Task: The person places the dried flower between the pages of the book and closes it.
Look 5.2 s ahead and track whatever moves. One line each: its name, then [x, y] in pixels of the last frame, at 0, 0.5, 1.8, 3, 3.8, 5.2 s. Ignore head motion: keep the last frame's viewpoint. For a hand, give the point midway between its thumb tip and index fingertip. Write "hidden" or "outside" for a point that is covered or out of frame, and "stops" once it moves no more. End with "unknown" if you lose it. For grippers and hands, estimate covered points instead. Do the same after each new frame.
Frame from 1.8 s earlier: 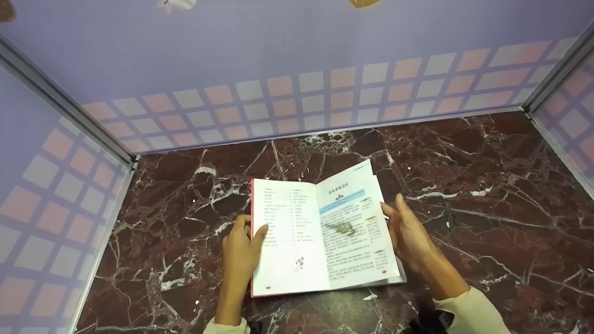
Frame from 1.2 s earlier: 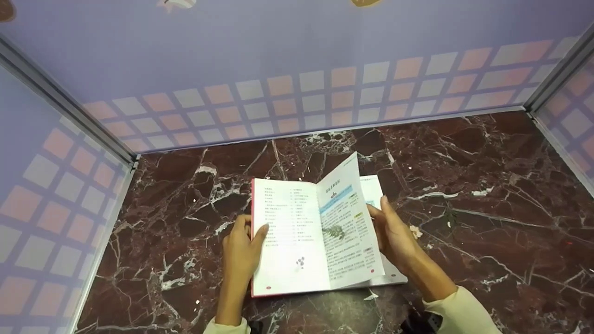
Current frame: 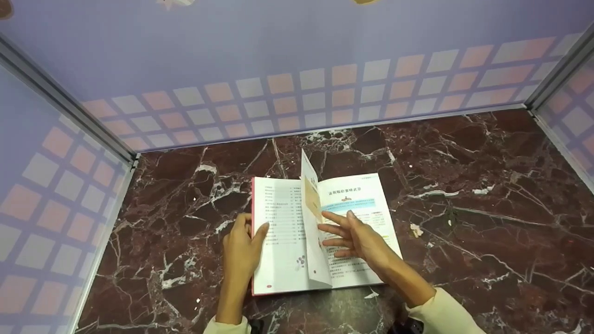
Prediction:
right hand: [331, 207] [325, 211] [320, 219] [339, 209] [366, 194] [407, 186]

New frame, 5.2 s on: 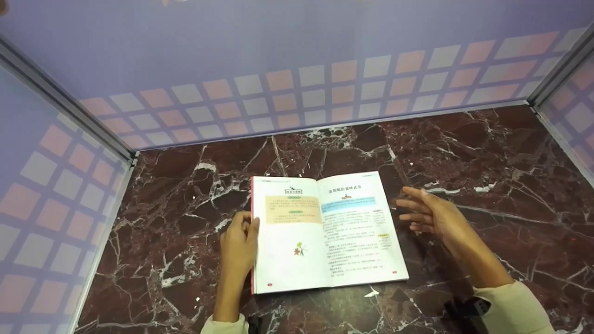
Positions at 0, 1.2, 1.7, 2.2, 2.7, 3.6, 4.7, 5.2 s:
right hand: [408, 184] [414, 198] [413, 203] [413, 211] [410, 215] [411, 215] [411, 212] [411, 210]

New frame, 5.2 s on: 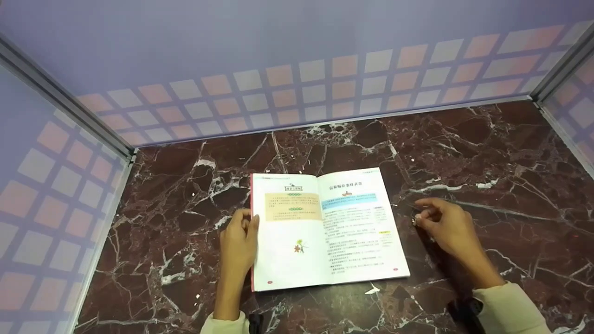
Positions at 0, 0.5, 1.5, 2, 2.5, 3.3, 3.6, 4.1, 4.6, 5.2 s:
small pale pink dried flower: [416, 221] [415, 218] [406, 215] [400, 216] [394, 218] [381, 223] [376, 226] [371, 227] [364, 228] [358, 228]
right hand: [412, 207] [411, 204] [402, 201] [396, 203] [390, 204] [376, 208] [371, 211] [365, 212] [359, 214] [352, 216]

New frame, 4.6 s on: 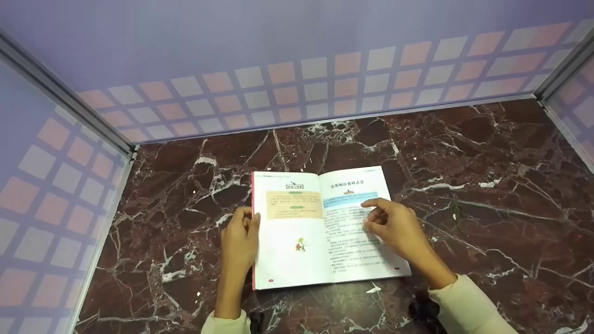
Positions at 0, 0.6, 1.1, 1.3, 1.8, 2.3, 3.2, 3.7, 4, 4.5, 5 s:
right hand: [360, 212] [353, 214] [353, 215] [352, 215] [351, 216] [352, 217] [370, 216] [386, 207] [385, 210] [383, 210] [380, 211]

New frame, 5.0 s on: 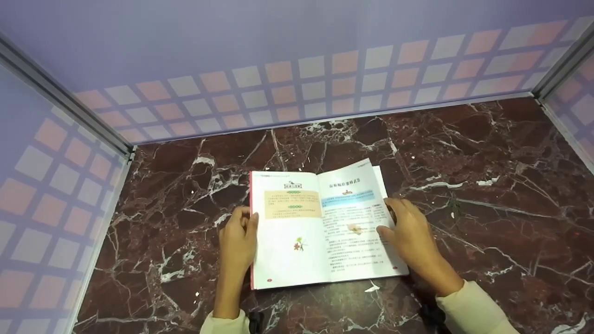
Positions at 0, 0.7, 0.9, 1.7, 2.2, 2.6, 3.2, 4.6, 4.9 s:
right hand: [378, 210] [385, 188] [382, 187] [348, 194] [335, 202] [327, 210] [317, 219] [331, 214] [345, 207]

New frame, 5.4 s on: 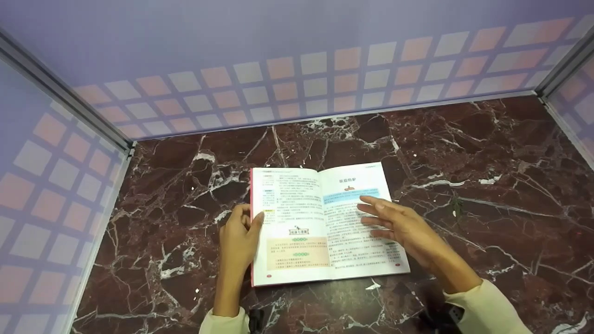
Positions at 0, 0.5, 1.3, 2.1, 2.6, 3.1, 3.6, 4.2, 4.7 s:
right hand: [364, 197] [378, 191] [401, 186] [426, 184] [436, 182] [443, 179] [452, 179] [459, 181] [451, 186]

